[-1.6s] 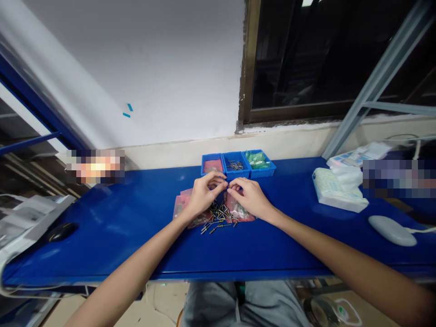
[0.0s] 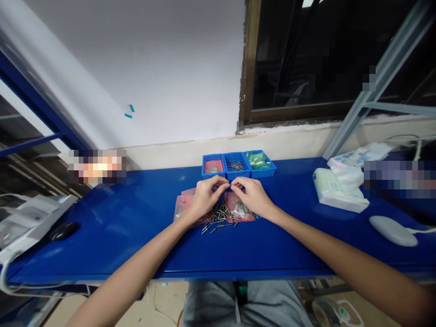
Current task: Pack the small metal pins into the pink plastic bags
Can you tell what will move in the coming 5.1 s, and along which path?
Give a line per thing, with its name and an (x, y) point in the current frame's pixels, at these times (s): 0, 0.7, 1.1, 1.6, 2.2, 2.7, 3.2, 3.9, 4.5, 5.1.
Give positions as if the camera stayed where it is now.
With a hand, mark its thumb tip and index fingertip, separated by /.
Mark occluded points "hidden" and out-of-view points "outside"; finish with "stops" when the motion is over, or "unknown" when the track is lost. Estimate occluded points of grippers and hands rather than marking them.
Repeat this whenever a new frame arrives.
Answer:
small metal pin: (230, 185) (220, 191) (223, 189) (227, 187) (229, 187) (228, 187) (229, 185) stops
left hand: (229, 185)/(230, 184) (220, 191)/(224, 189) (220, 188)/(222, 189) (224, 186)/(226, 186) (226, 188)/(228, 187) (225, 189)/(226, 188) (227, 184)/(229, 177) (229, 189)/(231, 179) (227, 186)/(231, 183) (228, 187)/(230, 184)

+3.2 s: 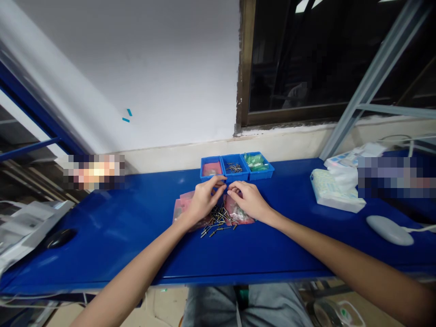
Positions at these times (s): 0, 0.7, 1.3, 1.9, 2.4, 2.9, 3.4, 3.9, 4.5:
small metal pin: (227, 188) (229, 188) (230, 186) (229, 186) (233, 167) hidden hidden hidden hidden
left hand: (225, 187)/(228, 180) (227, 192)/(229, 182) (225, 189)/(230, 186) (227, 190)/(229, 187) (221, 184)/(221, 181) (217, 194)/(222, 193) (225, 201)/(225, 201) (223, 197)/(224, 196) (224, 191)/(227, 188)
right hand: (229, 191)/(227, 193) (233, 187)/(228, 186) (231, 188)/(231, 195) (232, 188)/(228, 189) (240, 168)/(237, 172) (231, 196)/(231, 198) (231, 199)/(230, 202) (231, 192)/(232, 197) (230, 193)/(228, 197)

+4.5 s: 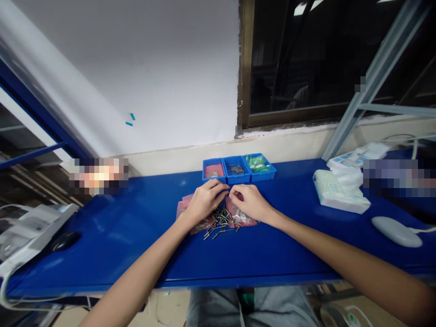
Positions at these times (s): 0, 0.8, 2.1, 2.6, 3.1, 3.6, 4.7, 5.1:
small metal pin: (229, 190) (229, 189) (231, 188) (228, 188) (230, 187) (236, 170) hidden hidden
left hand: (226, 192)/(230, 189) (228, 187)/(230, 191) (227, 192)/(231, 187) (226, 190)/(228, 191) (228, 187)/(233, 188) (220, 194)/(227, 191) (213, 199)/(219, 204) (219, 196)/(221, 201)
right hand: (233, 194)/(231, 199) (232, 191)/(231, 195) (232, 190)/(232, 195) (232, 188)/(231, 193) (233, 188)/(233, 191) (241, 173)/(238, 173) (229, 199)/(229, 205) (229, 200)/(229, 206)

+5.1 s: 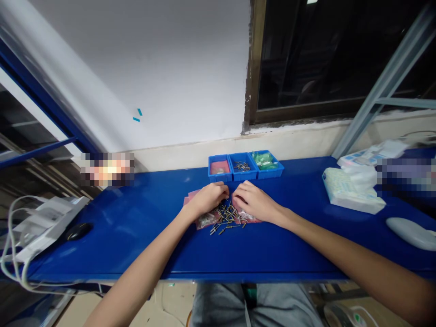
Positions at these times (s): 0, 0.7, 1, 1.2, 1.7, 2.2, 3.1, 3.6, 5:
left hand: (225, 193)/(227, 197) (218, 192)/(224, 197) (221, 188)/(227, 192) (225, 188)/(231, 190) (232, 187)/(236, 186) (232, 187)/(236, 186) (233, 187)/(234, 186) (232, 186)/(236, 178) (227, 189)/(229, 187)
right hand: (235, 197)/(235, 202) (234, 197)/(235, 202) (236, 194)/(235, 196) (236, 192)/(236, 195) (237, 188)/(237, 194) (238, 186)/(237, 190) (237, 186)/(236, 190) (238, 188)/(238, 193) (245, 177)/(246, 175)

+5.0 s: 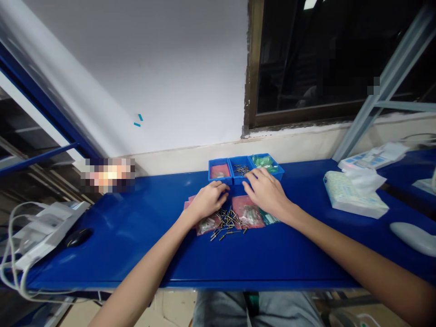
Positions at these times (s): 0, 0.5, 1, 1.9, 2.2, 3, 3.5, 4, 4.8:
left hand: (227, 194)/(230, 191) (231, 203)/(233, 202) (232, 208)/(231, 208) (234, 202)/(230, 205) (232, 202)/(231, 205) (227, 200)/(228, 205) (223, 191)/(232, 190) (237, 192)/(236, 192) (234, 195)/(235, 194)
right hand: (245, 181)/(246, 180) (239, 201)/(241, 202) (239, 201)/(241, 202) (238, 202)/(241, 203) (238, 201)/(240, 202) (239, 200)/(240, 200) (237, 201)/(238, 198) (237, 195)/(237, 198) (238, 193)/(240, 201)

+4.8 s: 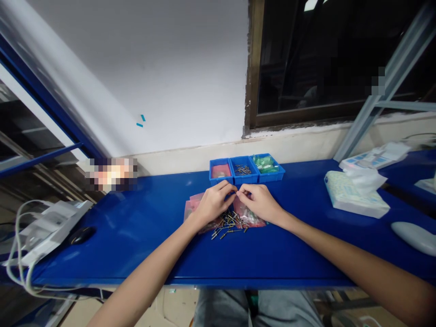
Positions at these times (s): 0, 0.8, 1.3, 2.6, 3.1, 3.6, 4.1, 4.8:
left hand: (235, 194)/(236, 193) (235, 189)/(235, 182) (233, 192)/(236, 192) (230, 203)/(230, 198) (228, 204)/(230, 202) (228, 212)/(229, 207) (227, 209)/(228, 208) (232, 217)/(232, 210)
right hand: (239, 192)/(241, 200) (238, 192)/(239, 199) (239, 189)/(241, 197) (242, 190)/(241, 193) (237, 202)/(238, 204) stops

